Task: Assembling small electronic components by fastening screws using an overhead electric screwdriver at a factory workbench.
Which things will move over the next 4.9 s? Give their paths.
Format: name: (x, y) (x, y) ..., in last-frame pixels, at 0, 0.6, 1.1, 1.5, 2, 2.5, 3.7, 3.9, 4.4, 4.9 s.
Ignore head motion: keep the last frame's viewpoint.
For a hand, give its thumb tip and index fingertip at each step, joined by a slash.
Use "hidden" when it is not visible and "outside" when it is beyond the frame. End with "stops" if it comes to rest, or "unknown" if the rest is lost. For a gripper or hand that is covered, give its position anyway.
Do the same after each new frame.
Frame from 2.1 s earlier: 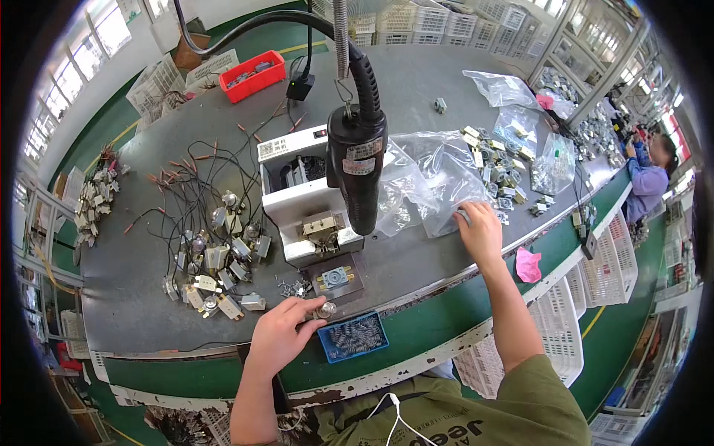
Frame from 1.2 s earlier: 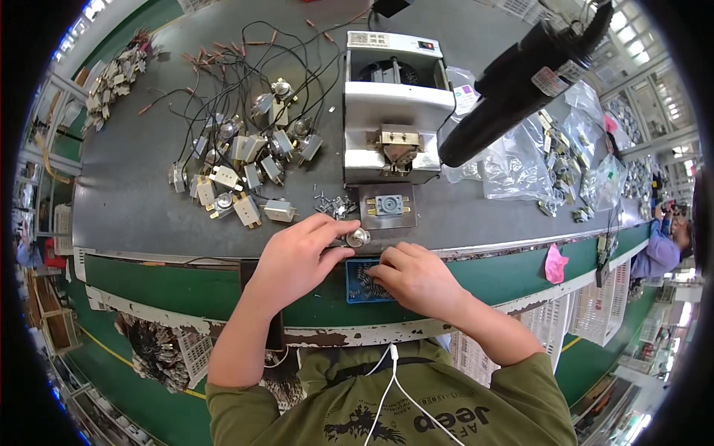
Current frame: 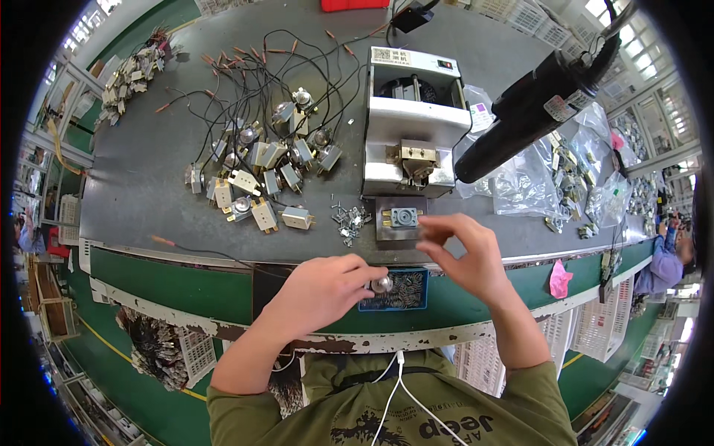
round metal thermostat cap with capillary wire: (382, 284) (380, 261) (369, 215) (370, 235) (358, 218) (359, 214) (412, 250) (386, 273) (384, 267) (429, 249)
left hand: (370, 299)/(383, 277) (370, 276)/(380, 252) (361, 229)/(362, 206) (362, 250)/(365, 225) (346, 228)/(349, 215) (340, 231)/(337, 219) (365, 280)/(373, 266) (359, 287)/(372, 273) (357, 291)/(363, 274) (387, 284)/(384, 269)
right hand: (422, 249)/(422, 232) (413, 222)/(407, 210) (412, 224)/(406, 208) (406, 243)/(403, 219) (371, 226)/(365, 212) (374, 222)/(369, 200) (421, 251)/(408, 237) (399, 265)/(388, 256) (386, 263)/(380, 256) (440, 238)/(425, 238)

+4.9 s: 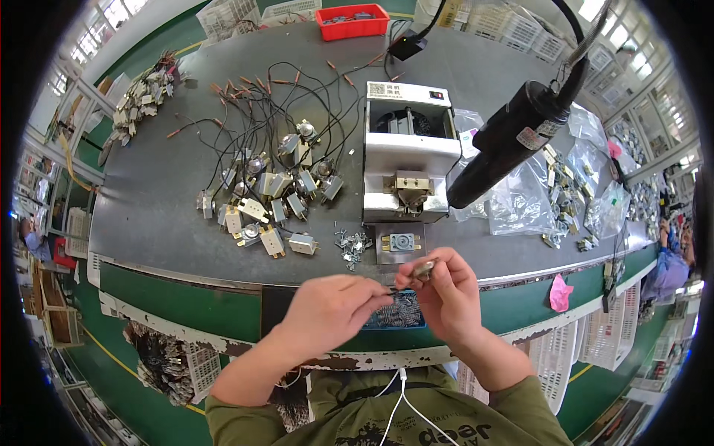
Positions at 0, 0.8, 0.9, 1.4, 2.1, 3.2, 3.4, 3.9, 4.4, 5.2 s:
black electric screwdriver: (510, 140) (510, 140) (510, 140) (510, 140) (510, 140) (510, 140) (510, 140) (510, 140) (510, 140) (535, 193)
round metal thermostat cap with capillary wire: (423, 270) (405, 284) (406, 284) (398, 298) (400, 296) (405, 284) (398, 296) (402, 294) (402, 240) (405, 242)
left hand: (385, 303)/(381, 289) (377, 308)/(372, 295) (378, 307)/(372, 295) (382, 314)/(367, 303) (382, 306)/(361, 304) (379, 298)/(372, 291) (376, 303)/(373, 292) (392, 313)/(404, 286) (396, 253)/(397, 232) (398, 255)/(403, 234)
right hand: (433, 260)/(419, 260) (407, 299)/(398, 268) (407, 299)/(399, 268) (407, 312)/(386, 287) (408, 307)/(395, 277) (406, 300)/(394, 274) (409, 305)/(390, 283) (413, 307)/(400, 268) (437, 259)/(441, 224) (582, 197)/(550, 93)

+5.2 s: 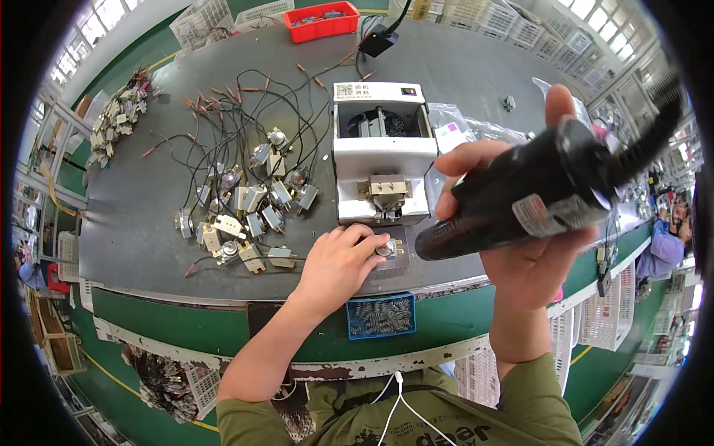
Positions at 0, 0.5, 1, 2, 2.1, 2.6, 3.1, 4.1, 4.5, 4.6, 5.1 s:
black electric screwdriver: (519, 198) (492, 179) (467, 174) (474, 212) (473, 212) (464, 216) (455, 209) (451, 207) (438, 205) (433, 203) (420, 200)
left hand: (381, 262)/(384, 240) (382, 262)/(386, 240) (383, 261)/(387, 239) (383, 261)/(384, 240) (383, 261)/(384, 240) (383, 262)/(384, 241) (337, 251)/(331, 231) (336, 279)/(338, 275) (359, 265)/(363, 259) (360, 263)/(363, 258) (355, 265)/(352, 261)
right hand: (574, 206)/(532, 84) (460, 159)/(554, 91) (408, 156)/(515, 88) (419, 211)/(508, 132) (417, 213)/(499, 132) (405, 220)/(478, 139) (398, 213)/(476, 124) (392, 215)/(461, 127) (385, 215)/(440, 133) (379, 224)/(425, 135) (373, 229)/(428, 134)

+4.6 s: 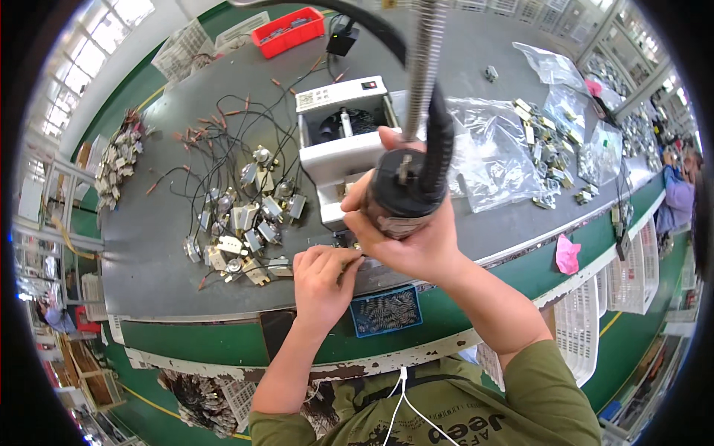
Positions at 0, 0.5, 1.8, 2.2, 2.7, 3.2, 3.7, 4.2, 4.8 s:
black electric screwdriver: (399, 196) (384, 195) (403, 214) (379, 204) (364, 204) (369, 204) (357, 209) (425, 174) (376, 142)
round metal thermostat cap with capillary wire: hidden hidden hidden hidden hidden hidden hidden (374, 261) (198, 392)
gray thermostat base with brass terminals: hidden hidden hidden hidden hidden hidden hidden (373, 267) (201, 394)
left hand: (356, 262)/(356, 257) (353, 265)/(347, 261) (367, 261)/(365, 258) (366, 263)/(365, 259) (368, 259)/(361, 240) (369, 258)/(361, 238) (371, 257)/(364, 239) (372, 277)/(376, 257) (207, 398)/(198, 393)
right hand: (349, 225)/(375, 130) (342, 232)/(368, 130) (354, 218)/(426, 110) (338, 216)/(391, 112) (329, 224)/(356, 113) (330, 224)/(355, 120) (323, 228)/(336, 128) (375, 192)/(431, 80) (457, 216)/(500, 155)

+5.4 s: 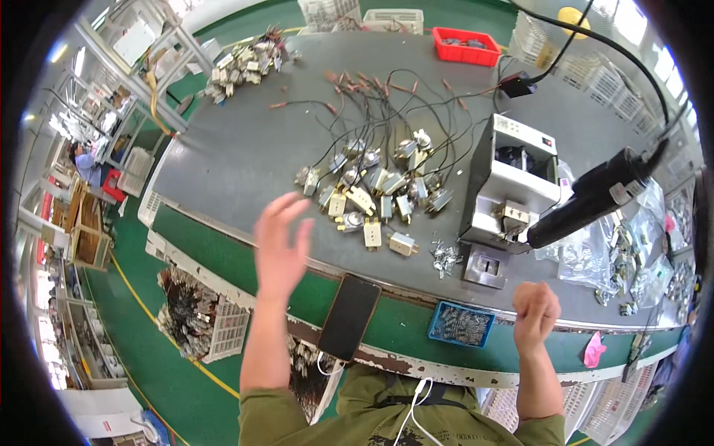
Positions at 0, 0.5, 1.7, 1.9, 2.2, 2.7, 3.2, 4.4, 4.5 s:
black electric screwdriver: (591, 196) (591, 196) (591, 196) (591, 196) (591, 196) (591, 196) (591, 196) (602, 241) (602, 241)
metal thermostat with capillary wire: hidden hidden (517, 309) (529, 279) (516, 282) (479, 265) (478, 262) (484, 265) (485, 265)
left hand: (302, 224)/(296, 209) (350, 172)/(341, 174) (353, 210)/(353, 199) (327, 203)/(334, 181) (432, 290)/(447, 271) (424, 268)/(430, 259) (448, 271)/(451, 263) (478, 277)/(482, 263) (477, 277)/(482, 263)
right hand: (540, 294)/(520, 308) (619, 286)/(642, 238) (505, 319)/(502, 297) (518, 298)/(517, 273) (507, 296)/(520, 265) (484, 279)/(487, 256) (488, 276)/(486, 254) (641, 271)/(621, 176) (641, 262)/(619, 176)

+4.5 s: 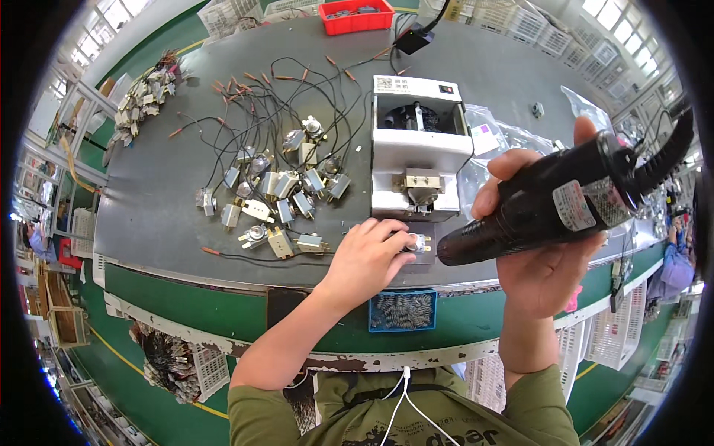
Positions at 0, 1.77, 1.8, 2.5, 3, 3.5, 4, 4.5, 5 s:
black electric screwdriver: (539, 203) (490, 205) (494, 204) (498, 215) (524, 231) (541, 233) (477, 210) (474, 215) (473, 227)
left hand: (409, 258)/(409, 243) (412, 257)/(413, 244) (412, 257)/(413, 244) (411, 258)/(415, 243) (419, 255)/(416, 243) (370, 241)/(370, 230) (405, 256)/(403, 236) stops
right hand: (603, 232)/(549, 112) (451, 206)/(539, 131) (457, 202)/(547, 142) (457, 202)/(549, 155) (503, 234)/(589, 157) (514, 227)/(601, 155) (418, 211)/(513, 139) (412, 220)/(494, 134) (414, 215)/(505, 154)

